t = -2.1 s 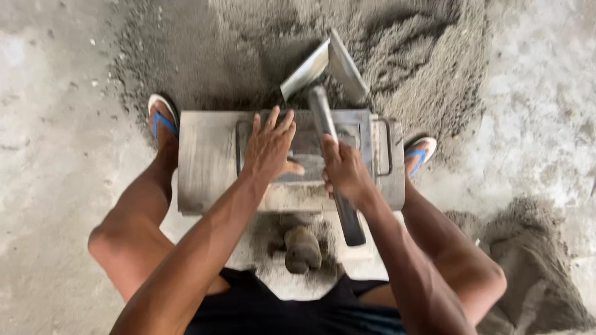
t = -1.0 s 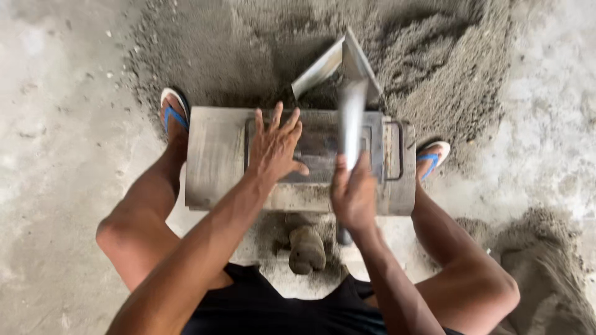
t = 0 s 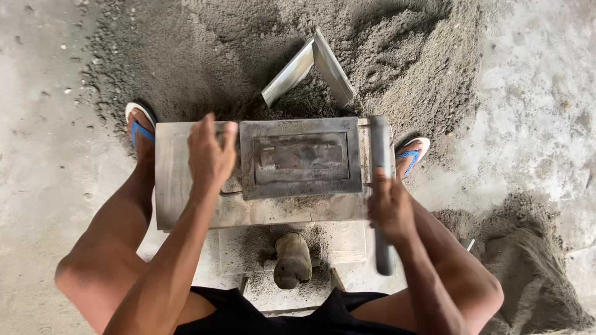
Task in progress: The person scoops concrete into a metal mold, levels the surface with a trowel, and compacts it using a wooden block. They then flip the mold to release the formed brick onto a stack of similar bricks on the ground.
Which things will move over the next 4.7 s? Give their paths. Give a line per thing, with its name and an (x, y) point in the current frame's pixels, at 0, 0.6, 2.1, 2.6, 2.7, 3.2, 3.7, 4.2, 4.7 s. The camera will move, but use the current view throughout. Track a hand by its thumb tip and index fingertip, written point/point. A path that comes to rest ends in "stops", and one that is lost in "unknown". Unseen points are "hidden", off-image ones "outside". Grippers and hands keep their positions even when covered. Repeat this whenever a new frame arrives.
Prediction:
metal brick mold with handles: (301, 157) (301, 157) (311, 254) (306, 234) (327, 246) stops
steel pipe: (381, 194) (381, 163) stops
metal press lid: (301, 157) (301, 157) (310, 273) (310, 285) (310, 285) (313, 278) (281, 242) (187, 163) (186, 180)
left hand: (243, 130)/(227, 120) (226, 126)/(224, 147) (235, 238)/(235, 263) (242, 236)/(238, 252) (244, 237)/(238, 253) (334, 315)/(326, 277) (306, 269)/(290, 238) (204, 171)/(182, 171) (233, 236)/(254, 241)
right hand: (379, 172)/(370, 194) (387, 142)/(387, 131) (384, 233)/(372, 244) (359, 232)/(359, 233) (368, 236)/(365, 230) (372, 309)/(379, 282) (332, 258)/(337, 227) (199, 159)/(183, 131) (378, 240)/(373, 240)

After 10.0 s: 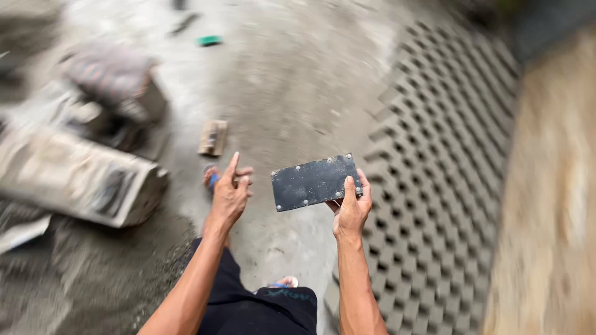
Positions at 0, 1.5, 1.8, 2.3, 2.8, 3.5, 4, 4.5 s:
metal brick mold with handles: hidden (297, 98) (297, 98) (297, 98) (297, 98) (302, 92) (245, 90) (246, 91)
dark rectangular base plate: (316, 182) (258, 65) (248, 93) stops
left hand: (246, 179)/(243, 166) (250, 83)/(249, 93) (244, 110)/(241, 116) (250, 106)/(251, 107) (296, 119)/(291, 123) (290, 133)/(300, 132) (237, 134)/(244, 132) (194, 111)/(189, 119)
right hand: (350, 182)/(360, 176) (256, 33)/(255, 36) (249, 66)/(247, 68) (249, 73)/(257, 73) (304, 68)/(296, 76) (286, 52)/(296, 52) (234, 44)/(240, 51) (198, 54)/(192, 50)

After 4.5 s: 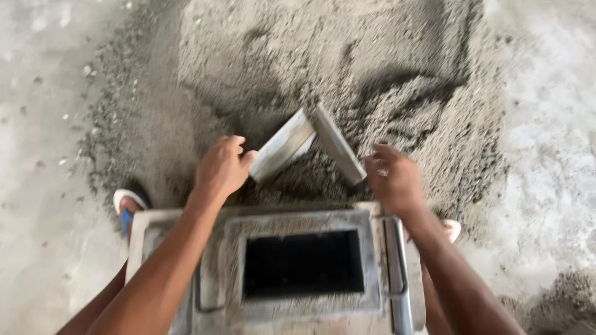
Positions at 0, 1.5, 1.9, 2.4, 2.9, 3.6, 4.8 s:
shiny metal scraper: (282, 147) (260, 145) (240, 116) (254, 159) (303, 203) (260, 130) (253, 219)
dusty metal scraper: (338, 143) (330, 139) (348, 120) (368, 155) (356, 265) (287, 175) (278, 279)
left hand: (250, 157)/(239, 148) (257, 160)/(256, 171) (238, 149)/(241, 165) (242, 213)/(241, 206) (271, 236)/(275, 230) (247, 152)/(245, 143) (239, 293)/(230, 264)
right hand: (366, 168)/(373, 156) (330, 159)/(332, 163) (350, 152)/(350, 149) (377, 209)/(365, 212) (391, 301)/(374, 293) (309, 179)/(307, 179) (329, 278)/(296, 271)

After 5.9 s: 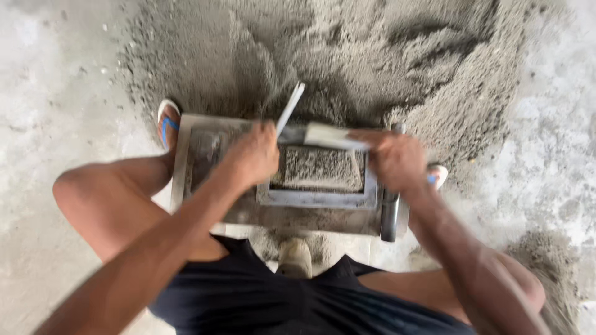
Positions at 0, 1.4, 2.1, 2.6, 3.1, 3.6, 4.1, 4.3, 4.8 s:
shiny metal scraper: (289, 112) (234, 121) (310, 76) stops
dusty metal scraper: (337, 139) (407, 137) (362, 77) stops
wooden tamper block: hidden (165, 267) (165, 267) (165, 267) (165, 267) (149, 262) (160, 148) (299, 158) (329, 162)
left hand: (275, 151)/(273, 133) (235, 127)/(231, 124) (246, 107)/(247, 117) (224, 137)/(221, 152) (104, 233)/(77, 228) (163, 257)/(143, 251) (186, 154)/(172, 119) (326, 177)/(309, 145) (372, 195)/(356, 157)
right hand: (371, 151)/(370, 156) (405, 152)/(402, 165) (407, 137)/(409, 134) (410, 162)/(402, 159) (53, 170)/(88, 175) (80, 241)/(95, 245) (335, 127)/(326, 134) (407, 167)/(415, 164) (388, 174)/(397, 175)

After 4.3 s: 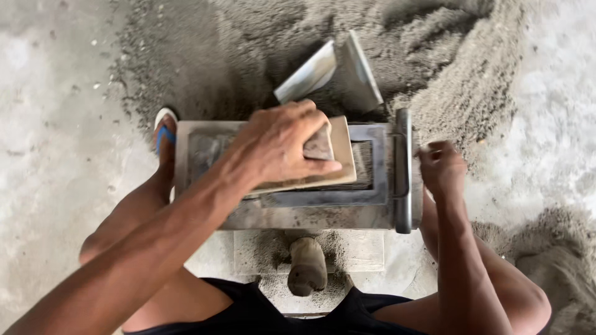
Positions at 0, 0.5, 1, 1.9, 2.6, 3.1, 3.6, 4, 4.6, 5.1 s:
steel pipe: (403, 170) (404, 167) (503, 139) (356, 230) (350, 215) (352, 211) (361, 180) (338, 205) (394, 159) (377, 165)
wooden tamper block: (303, 156) (335, 157) (334, 156) (311, 168) (310, 167) (313, 166) (315, 164) (320, 160) (320, 170) (287, 160)
left hand: (334, 174)/(311, 141) (385, 188)/(363, 150) (376, 184)/(360, 149) (289, 205)/(287, 147) (288, 202)/(284, 146) (282, 205)/(282, 150) (291, 200)/(286, 146) (290, 200)/(288, 145) (334, 192)/(320, 157) (297, 178)/(284, 148)
right hand: (418, 155)/(425, 151) (397, 165)/(406, 165) (510, 121)/(479, 123) (346, 183)/(333, 215) (347, 203)/(339, 211) (342, 184)/(331, 205) (351, 198)/(344, 215) (332, 193)/(325, 224) (400, 182)/(402, 176) (323, 176)/(317, 157)

